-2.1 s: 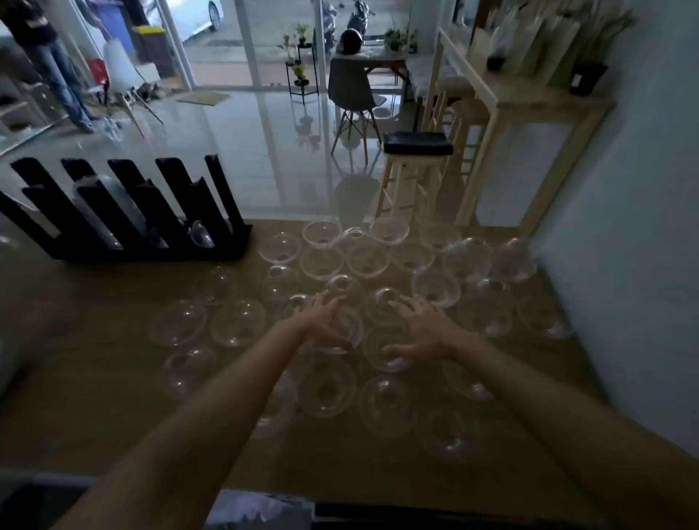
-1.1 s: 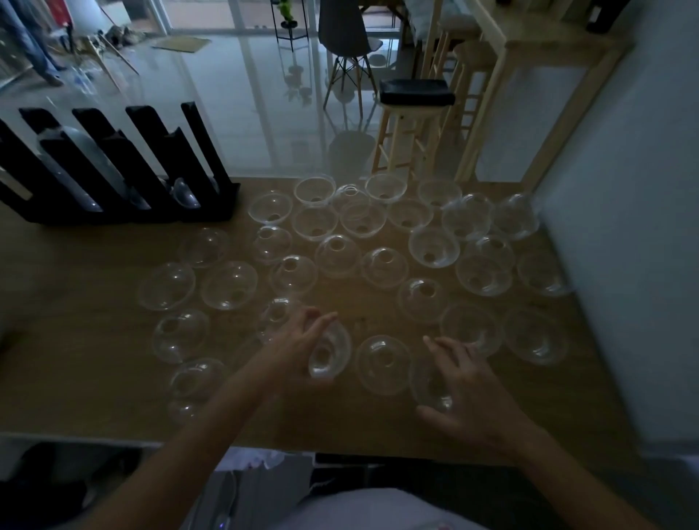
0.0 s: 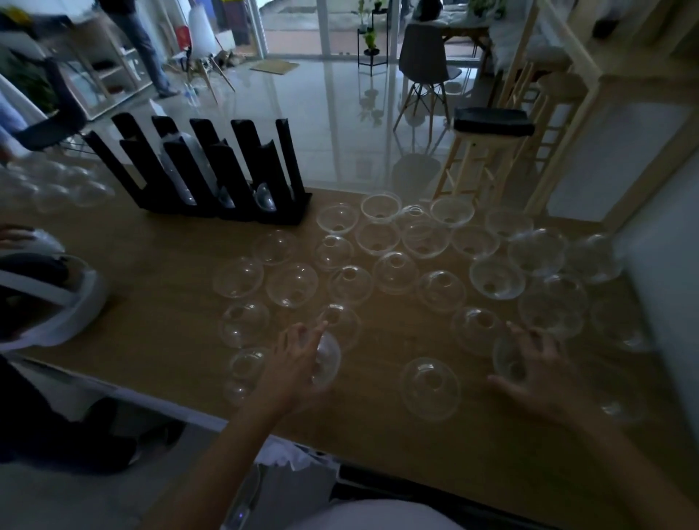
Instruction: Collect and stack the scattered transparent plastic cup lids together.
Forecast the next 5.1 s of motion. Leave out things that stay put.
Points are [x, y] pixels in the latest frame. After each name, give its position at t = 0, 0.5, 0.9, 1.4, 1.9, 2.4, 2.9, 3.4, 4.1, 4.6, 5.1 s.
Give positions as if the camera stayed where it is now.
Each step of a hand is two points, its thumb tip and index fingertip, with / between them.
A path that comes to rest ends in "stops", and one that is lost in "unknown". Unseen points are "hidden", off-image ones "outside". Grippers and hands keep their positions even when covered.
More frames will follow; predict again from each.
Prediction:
stack of clear dome lids: [316, 361] [352, 332] [523, 299] [569, 308] [559, 322] [509, 261] [507, 281] [486, 221] [486, 247] [480, 245] [470, 249]
tall stack of clear dome lids: [519, 358] [550, 356] [608, 391] [667, 379] [628, 319] [630, 253] [584, 259] [557, 234] [535, 251] [536, 256] [555, 243]
left hand: [339, 380]/[325, 314] [368, 367]/[360, 292] [532, 337]/[542, 266] [572, 339]/[587, 281] [557, 334]/[585, 286] [523, 282]/[520, 222] [513, 299]/[516, 244] [502, 242]/[493, 185] [493, 263]/[496, 215] [486, 254]/[486, 249] [476, 251]/[459, 229]
right hand: [485, 377]/[510, 320] [517, 377]/[537, 323] [567, 399]/[609, 349] [628, 392]/[670, 342] [600, 334]/[623, 285] [599, 275]/[632, 229] [566, 279]/[581, 237] [537, 254]/[546, 209] [518, 269]/[521, 231] [536, 281]/[533, 274] [564, 246]/[570, 230]

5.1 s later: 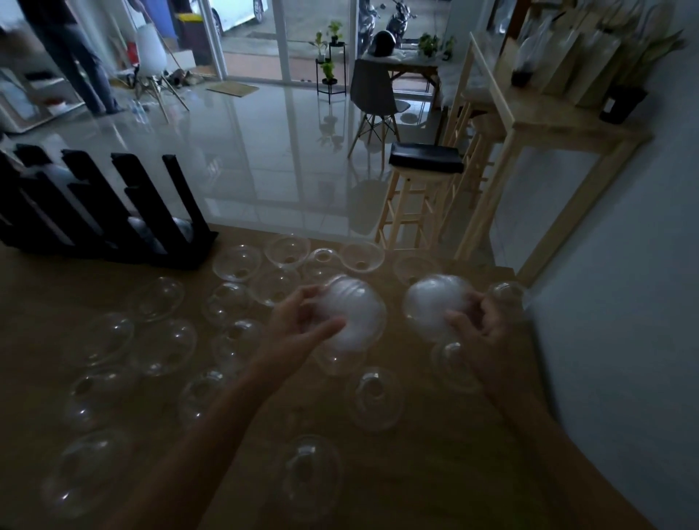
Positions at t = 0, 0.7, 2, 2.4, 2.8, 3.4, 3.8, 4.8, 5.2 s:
stack of clear dome lids: [349, 314] [304, 460] stops
tall stack of clear dome lids: [438, 307] [381, 397] [349, 399] stops
stack of clear dome lids: [103, 339] [103, 339] [103, 339] [115, 334] [138, 284] [167, 287] [235, 241] [290, 241] [287, 247]
stack of clear dome lids: [164, 346] [164, 346] [164, 346] [158, 350] [240, 279] [264, 286] [323, 278] [356, 248] [356, 250]
left hand: [343, 322]/[333, 294] [273, 456]/[288, 443] [122, 356]/[73, 302] [124, 359]/[118, 304] [147, 303]/[141, 245] [173, 310]/[178, 259] [244, 262]/[243, 216] [289, 265]/[303, 220] [289, 267]/[299, 226]
right hand: [448, 310]/[456, 292] [408, 382]/[399, 382] [165, 380]/[192, 314] [136, 379]/[158, 312] [200, 291]/[237, 247] [239, 299]/[266, 259] [296, 287]/[330, 262] [339, 259]/[356, 239] [339, 262]/[357, 241]

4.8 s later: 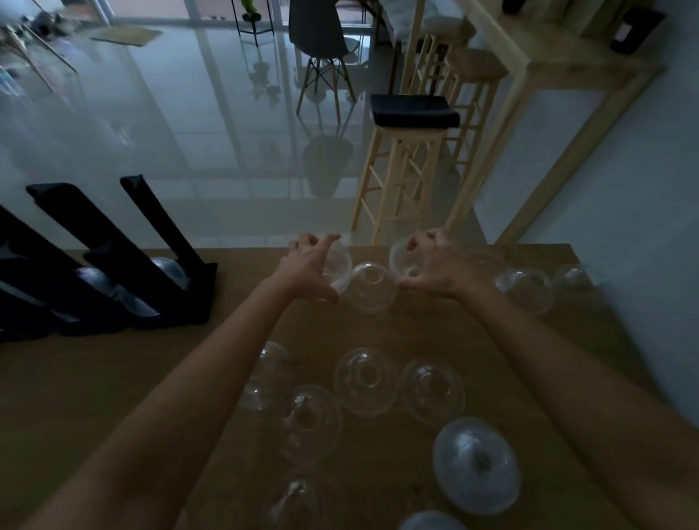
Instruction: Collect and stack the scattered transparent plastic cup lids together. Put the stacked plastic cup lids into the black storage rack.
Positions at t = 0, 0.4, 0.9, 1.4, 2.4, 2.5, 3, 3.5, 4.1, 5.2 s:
tall stack of clear dome lids: [476, 464] [476, 464] [476, 464] [476, 464] [476, 464] [476, 464] [494, 455] [508, 469] stops
stack of clear dome lids: [330, 266] [327, 274] [352, 298] [387, 464] [465, 412] [477, 425] [502, 432] hidden hidden hidden
stack of clear dome lids: [411, 258] [413, 260] [476, 272] [486, 287] [511, 469] [503, 470] hidden hidden hidden hidden
stack of clear dome lids: [298, 503] [298, 503] [298, 503] [298, 503] [298, 503] [298, 503] [298, 503] [298, 503] [298, 503] [290, 436]
left hand: [338, 299]/[337, 233] [337, 299]/[333, 241] [362, 337]/[350, 254] [406, 515]/[395, 479] [427, 389]/[451, 396] [441, 398]/[462, 405] [467, 404]/[481, 416] [471, 422]/[488, 436] outside/[263, 502] outside/[162, 502]
right hand: [398, 279]/[409, 247] [400, 283]/[412, 249] [456, 291]/[476, 272] [473, 311]/[482, 299] [543, 457]/[526, 463] [539, 457]/[519, 461] [550, 448]/[517, 430] [569, 461]/[543, 458] [335, 528]/[332, 474] [266, 490]/[274, 419]

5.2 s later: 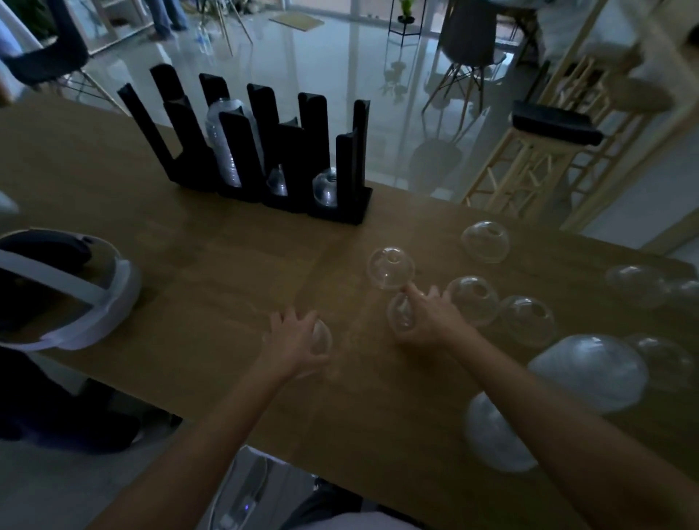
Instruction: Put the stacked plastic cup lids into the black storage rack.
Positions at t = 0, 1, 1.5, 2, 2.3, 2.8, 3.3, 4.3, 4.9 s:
stack of clear dome lids: [309, 342] [398, 269] [419, 254] [503, 235] [487, 256] [491, 261] [491, 261] [491, 261] [466, 280]
stack of clear dome lids: [406, 314] [461, 299] [468, 292] [523, 312] [526, 326] [534, 326] stops
clear dome lid: [636, 285] [636, 285] [636, 285] [636, 285] [636, 285] [636, 285] [641, 289] [501, 244] [459, 277]
clear dome lid: [661, 362] [661, 362] [661, 362] [661, 362] [661, 362] [661, 362] [677, 354] [662, 305] [545, 309]
left hand: [330, 363]/[318, 317] [407, 289]/[410, 252] [422, 281]/[427, 240] [497, 261]/[511, 222] [482, 279]/[500, 245] [569, 260]/[587, 217] [631, 315]/[667, 266] [508, 267]/[516, 223] [463, 302]/[476, 258]
right hand: [391, 331]/[402, 294] [448, 318]/[461, 273] [456, 307]/[468, 266] [514, 332]/[520, 288] [513, 337]/[518, 289] [614, 341]/[655, 310] [646, 359]/[695, 337] [638, 319]/[669, 288] [531, 321]/[546, 284]

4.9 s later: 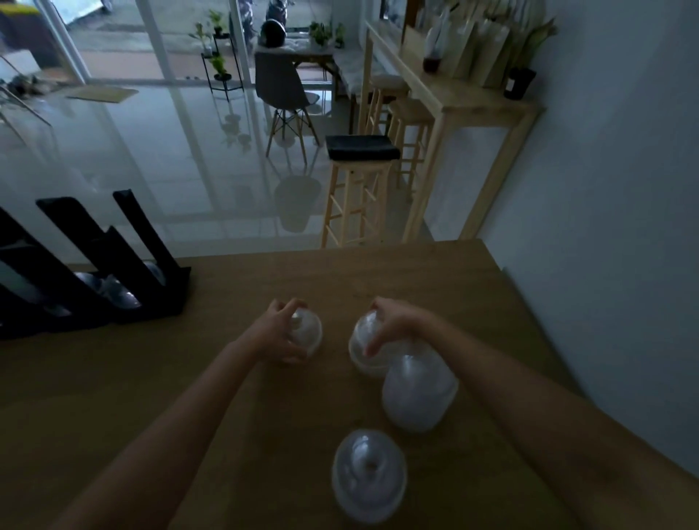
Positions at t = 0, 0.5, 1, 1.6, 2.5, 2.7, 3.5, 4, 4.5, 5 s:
stack of clear dome lids: [299, 332] [271, 352] [271, 352] [271, 352] [297, 357] [294, 341] [56, 182] [93, 215] [121, 273] [121, 273]
stack of clear dome lids: [375, 346] [332, 378] [326, 385] [276, 324] [295, 347] hidden hidden hidden hidden hidden
clear dome lid: [374, 331] [321, 364] hidden hidden hidden hidden hidden hidden hidden hidden
left hand: [304, 355]/[305, 304] [316, 385]/[309, 359] [314, 415]/[308, 363] [264, 352]/[260, 305] [281, 373]/[280, 327] [277, 360]/[274, 311] [9, 207]/outside [42, 234]/[39, 192] [54, 218]/[18, 168] [356, 363]/[362, 321]
right hand: [363, 350]/[372, 304] [323, 395]/[328, 338] [320, 420]/[326, 352] [264, 358]/[282, 294] [287, 381]/[298, 320] [287, 368]/[303, 303] [28, 200]/[57, 144] [49, 225]/[83, 181] [116, 201]/[157, 158] [409, 302]/[420, 262]

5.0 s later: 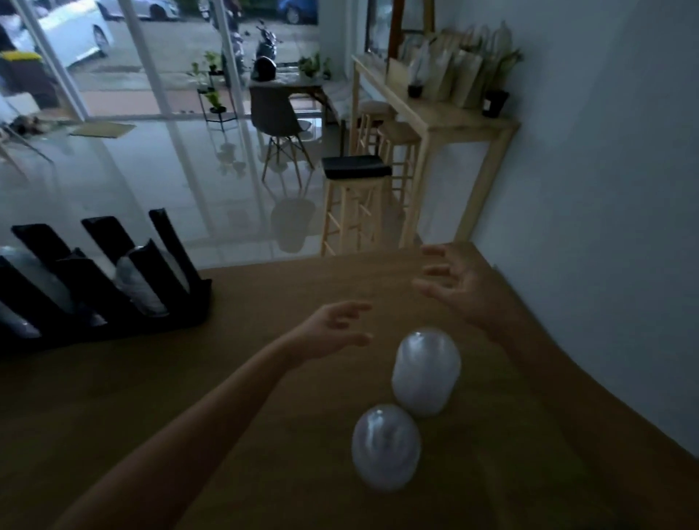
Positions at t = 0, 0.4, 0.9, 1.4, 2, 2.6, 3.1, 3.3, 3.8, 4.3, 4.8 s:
tall stack of clear dome lids: [426, 372] [427, 370] [428, 369] [432, 366] [296, 289] [10, 193] [26, 212] [27, 212] [41, 226] [67, 293] [67, 293]
left hand: [371, 340]/[373, 306] [413, 378]/[409, 341] [424, 372]/[418, 337] [429, 369]/[417, 324] [284, 299]/[266, 252] outside outside outside outside outside [293, 377]/[293, 337]
right hand: [414, 283]/[421, 250] [446, 380]/[455, 342] [445, 383]/[453, 342] [449, 378]/[457, 335] [309, 300]/[307, 267] [10, 202]/[18, 146] [7, 214]/[22, 167] [10, 213]/[30, 169] [16, 222]/[54, 184] [78, 192]/[117, 150] [352, 328]/[343, 294]

